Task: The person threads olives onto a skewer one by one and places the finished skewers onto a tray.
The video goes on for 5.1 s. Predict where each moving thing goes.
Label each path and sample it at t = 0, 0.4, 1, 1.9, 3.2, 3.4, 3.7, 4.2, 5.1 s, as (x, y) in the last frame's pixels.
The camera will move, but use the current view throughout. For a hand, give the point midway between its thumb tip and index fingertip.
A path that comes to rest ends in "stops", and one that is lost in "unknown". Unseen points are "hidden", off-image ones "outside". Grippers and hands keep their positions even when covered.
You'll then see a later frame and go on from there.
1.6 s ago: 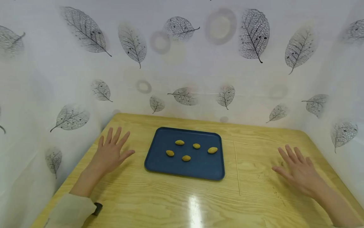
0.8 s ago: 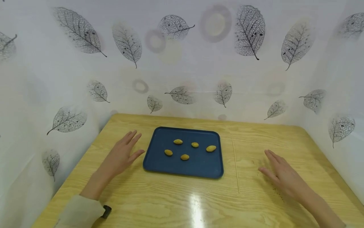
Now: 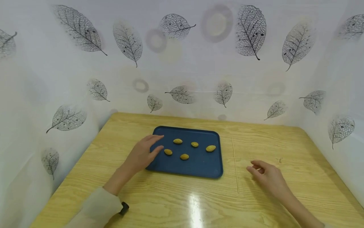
thin wooden skewer: (235, 165) (235, 165) (235, 165) (234, 165) (249, 165) (254, 163) (252, 156) (241, 149) (224, 155)
large yellow-green olive: (210, 148) (210, 148) (210, 148) (210, 148) (212, 147) (212, 148) (212, 147) (200, 145) (185, 142)
left hand: (163, 143) (177, 144) (193, 146) (205, 147) (213, 148) (213, 149) (213, 149) (202, 146) (186, 143)
right hand: (249, 166) (241, 169) (235, 176) (243, 183) (257, 180) (256, 178) (255, 170) (252, 164) (253, 171)

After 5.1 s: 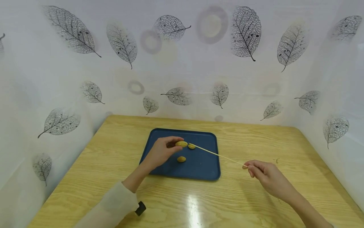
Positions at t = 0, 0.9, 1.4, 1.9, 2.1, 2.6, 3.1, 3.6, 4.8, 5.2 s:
thin wooden skewer: (221, 156) (218, 158) (218, 158) (217, 157) (216, 158) (214, 158) (212, 159) (211, 161) (209, 161) (208, 158)
large yellow-green olive: (181, 144) (182, 146) (182, 144) (182, 145) (183, 145) (184, 147) stops
left hand: (183, 145) (184, 146) (183, 145) (183, 145) (185, 146) (185, 148) (185, 149) (185, 151) (187, 152) (185, 147)
right hand: (250, 173) (242, 170) (245, 171) (243, 170) (242, 170) (241, 171) (239, 173) (237, 173) (234, 173) (233, 172)

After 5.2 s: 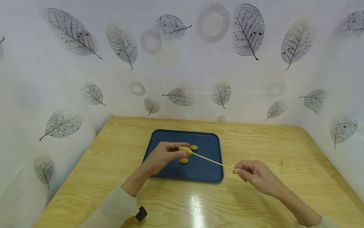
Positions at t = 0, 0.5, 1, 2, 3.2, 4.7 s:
thin wooden skewer: (210, 160) (210, 154) (209, 156) (205, 159) (201, 159) (196, 160)
left hand: (187, 149) (188, 146) (187, 146) (186, 155) (186, 157) (185, 159)
right hand: (236, 174) (238, 167) (237, 171) (232, 173) (228, 173) (222, 174)

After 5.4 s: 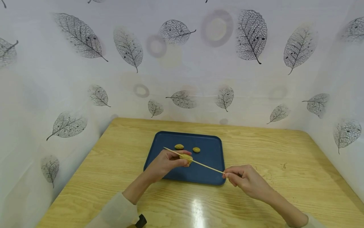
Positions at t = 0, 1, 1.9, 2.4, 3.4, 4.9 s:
thin wooden skewer: (197, 162) (195, 163) (194, 162) (193, 162) (191, 162) (188, 161)
large yellow-green olive: (187, 158) (188, 160) (189, 161) (190, 162) (192, 162) (193, 164)
left hand: (189, 161) (191, 160) (192, 163) (193, 163) (195, 163) (196, 164)
right hand: (224, 178) (222, 178) (219, 178) (219, 178) (217, 178) (213, 177)

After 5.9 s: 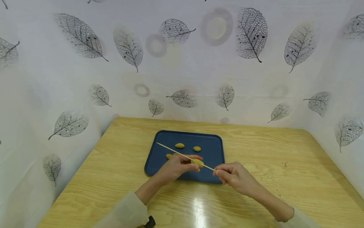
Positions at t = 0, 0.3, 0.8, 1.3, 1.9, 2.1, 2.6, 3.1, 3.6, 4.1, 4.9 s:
thin wooden skewer: (189, 158) (189, 158) (188, 158) (187, 158) (185, 158) (184, 158) (184, 160) (184, 161) (182, 163) (180, 166) (182, 169)
large yellow-green olive: (197, 163) (198, 164) (199, 164) (199, 165) (200, 167) (201, 168) (201, 169) (202, 171) (201, 172) (201, 175) (204, 177)
left hand: (200, 165) (202, 164) (202, 164) (203, 166) (204, 169) (204, 169) (204, 169) (205, 171) (205, 173) (205, 176) (207, 175)
right hand: (214, 174) (214, 174) (212, 175) (212, 176) (209, 176) (208, 175) (207, 177) (208, 179) (209, 182) (208, 184) (211, 184)

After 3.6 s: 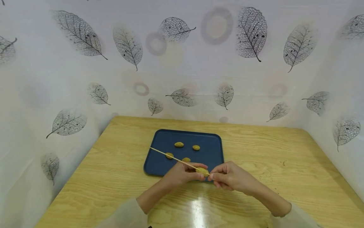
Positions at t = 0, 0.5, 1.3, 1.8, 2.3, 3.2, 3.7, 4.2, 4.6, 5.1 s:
thin wooden skewer: (183, 162) (181, 165) (184, 169) (200, 158) (220, 155) (227, 154) (225, 156) (223, 159) (218, 164) (216, 166)
large yellow-green olive: (202, 172) (202, 174) (205, 176) (220, 168) (238, 167) (244, 166) (243, 168) (242, 171) (239, 175) (236, 176)
small yellow-green olive: (187, 160) (187, 160) (187, 160) (187, 160) (187, 160) (187, 160) (184, 152) (178, 150) stops
left hand: (206, 172) (206, 175) (208, 175) (189, 166) (182, 157) (189, 162) (187, 154) (180, 151) stops
right hand: (211, 181) (210, 183) (213, 183) (228, 177) (246, 175) (251, 175) (250, 177) (251, 179) (247, 182) (245, 183)

